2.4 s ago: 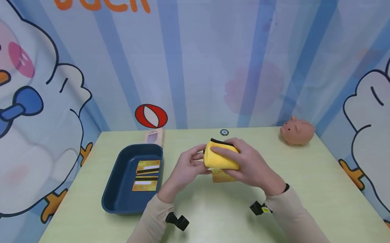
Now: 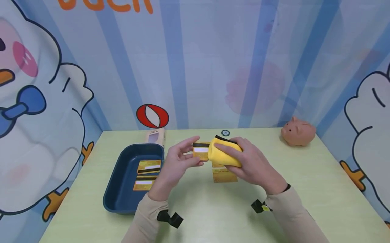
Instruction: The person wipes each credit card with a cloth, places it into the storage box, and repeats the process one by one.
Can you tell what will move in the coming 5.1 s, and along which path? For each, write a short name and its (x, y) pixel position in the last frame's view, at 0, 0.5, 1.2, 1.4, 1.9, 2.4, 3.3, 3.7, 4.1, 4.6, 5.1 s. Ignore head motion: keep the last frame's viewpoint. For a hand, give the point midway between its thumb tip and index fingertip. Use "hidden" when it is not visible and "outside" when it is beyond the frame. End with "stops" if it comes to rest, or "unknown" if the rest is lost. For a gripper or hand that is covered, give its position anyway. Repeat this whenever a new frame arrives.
yellow cloth with black trim: (224, 152) (228, 150) (230, 148) (230, 149) (228, 151) (229, 150) (229, 150) (230, 150) (230, 150) (233, 148) (236, 146)
gold credit card: (203, 151) (204, 150) (189, 148) (174, 147) (143, 159) (143, 176) (147, 182) (146, 183) (146, 185) (144, 189) (144, 189)
left hand: (200, 144) (198, 143) (183, 142) (169, 140) (142, 151) (145, 168) (146, 168) (145, 168) (145, 168) (157, 153) (201, 159)
right hand: (218, 152) (221, 151) (224, 150) (224, 151) (222, 152) (223, 152) (223, 152) (224, 151) (224, 151) (226, 149) (229, 148)

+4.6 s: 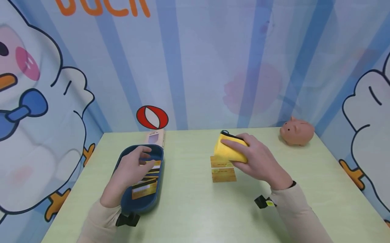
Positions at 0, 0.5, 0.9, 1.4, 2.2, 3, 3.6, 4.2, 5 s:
yellow cloth with black trim: (230, 147) (233, 145) (234, 144) (235, 144) (235, 145) (234, 145) (234, 145) (225, 152) (220, 156)
gold credit card: (224, 175) (224, 175) (224, 175) (224, 175) (222, 177) (221, 178) (217, 161) (209, 157) hidden
left hand: (156, 153) (199, 159) (215, 170) (216, 170) (214, 172) (212, 169) (210, 155) (209, 152) (213, 152)
right hand: (224, 149) (227, 148) (228, 147) (228, 146) (227, 146) (227, 147) (227, 147) (219, 153) (215, 157)

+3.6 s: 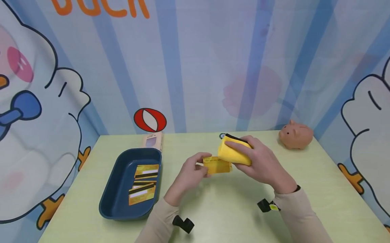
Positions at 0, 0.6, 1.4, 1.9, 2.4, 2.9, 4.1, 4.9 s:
yellow cloth with black trim: (234, 149) (225, 156) (220, 161) (217, 161) (217, 160) (219, 158) (230, 153) (237, 147)
gold credit card: (216, 165) (208, 161) hidden hidden hidden (203, 154) (205, 153) (206, 153)
left hand: (209, 159) (208, 156) (213, 157) (211, 155) (210, 154) (206, 151) (198, 146) (198, 147)
right hand: (227, 151) (219, 157) (214, 162) (209, 163) (211, 162) (213, 160) (223, 153) (231, 148)

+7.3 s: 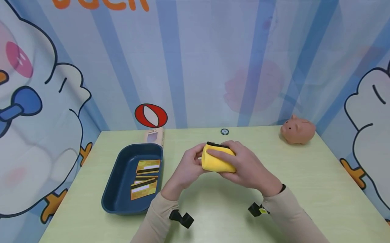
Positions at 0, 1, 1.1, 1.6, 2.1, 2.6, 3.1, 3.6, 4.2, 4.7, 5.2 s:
yellow cloth with black trim: (218, 157) (220, 155) (221, 154) (227, 150) (231, 147) (233, 146) (235, 145) (234, 146) stops
gold credit card: hidden (203, 154) (202, 153) (204, 151) (204, 150) (205, 149) (196, 149) (176, 148) (153, 158) (144, 183) (144, 192)
left hand: (213, 153) (209, 149) (209, 149) (205, 146) (201, 144) (201, 145) (195, 146) (177, 147) (157, 157) (148, 178) (146, 189)
right hand: (212, 158) (215, 155) (215, 155) (221, 152) (224, 149) stops

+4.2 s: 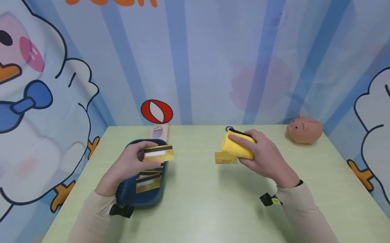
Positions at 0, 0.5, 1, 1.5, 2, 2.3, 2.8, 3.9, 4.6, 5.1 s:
yellow cloth with black trim: (238, 144) (237, 144) (237, 145) (238, 145) (237, 145) (237, 144) (238, 144) (240, 143) (244, 140) (246, 138)
gold credit card: (158, 153) (150, 177) (149, 186) (149, 182) (142, 183) (145, 189) (147, 192) stops
left hand: (162, 152) (152, 173) (151, 183) (151, 179) (146, 179) (148, 184) (150, 185) (159, 171) (206, 166) (215, 157)
right hand: (232, 145) (231, 145) (231, 145) (232, 145) (231, 146) (231, 146) (231, 146) (233, 144) (238, 140) (239, 139)

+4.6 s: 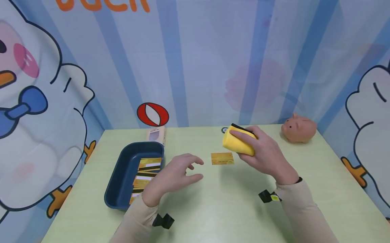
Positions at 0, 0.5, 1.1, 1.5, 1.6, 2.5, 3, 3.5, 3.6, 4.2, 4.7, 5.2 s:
yellow cloth with black trim: (239, 140) (241, 138) (241, 139) (240, 139) (240, 139) (240, 139) (240, 140) (239, 140) (240, 140) (239, 140) (236, 142) (229, 148)
gold credit card: (222, 159) (222, 159) (222, 159) (223, 159) (223, 159) (222, 159) (220, 159) (219, 158) (219, 158) (218, 159) (218, 157) (214, 156)
left hand: (202, 167) (211, 158) (214, 152) (215, 153) (215, 153) (214, 155) (214, 156) (213, 157) (213, 157) (211, 156) (212, 153) (213, 150)
right hand: (232, 141) (234, 140) (234, 140) (233, 140) (233, 140) (233, 140) (233, 140) (232, 140) (232, 140) (232, 141) (229, 143) (223, 148)

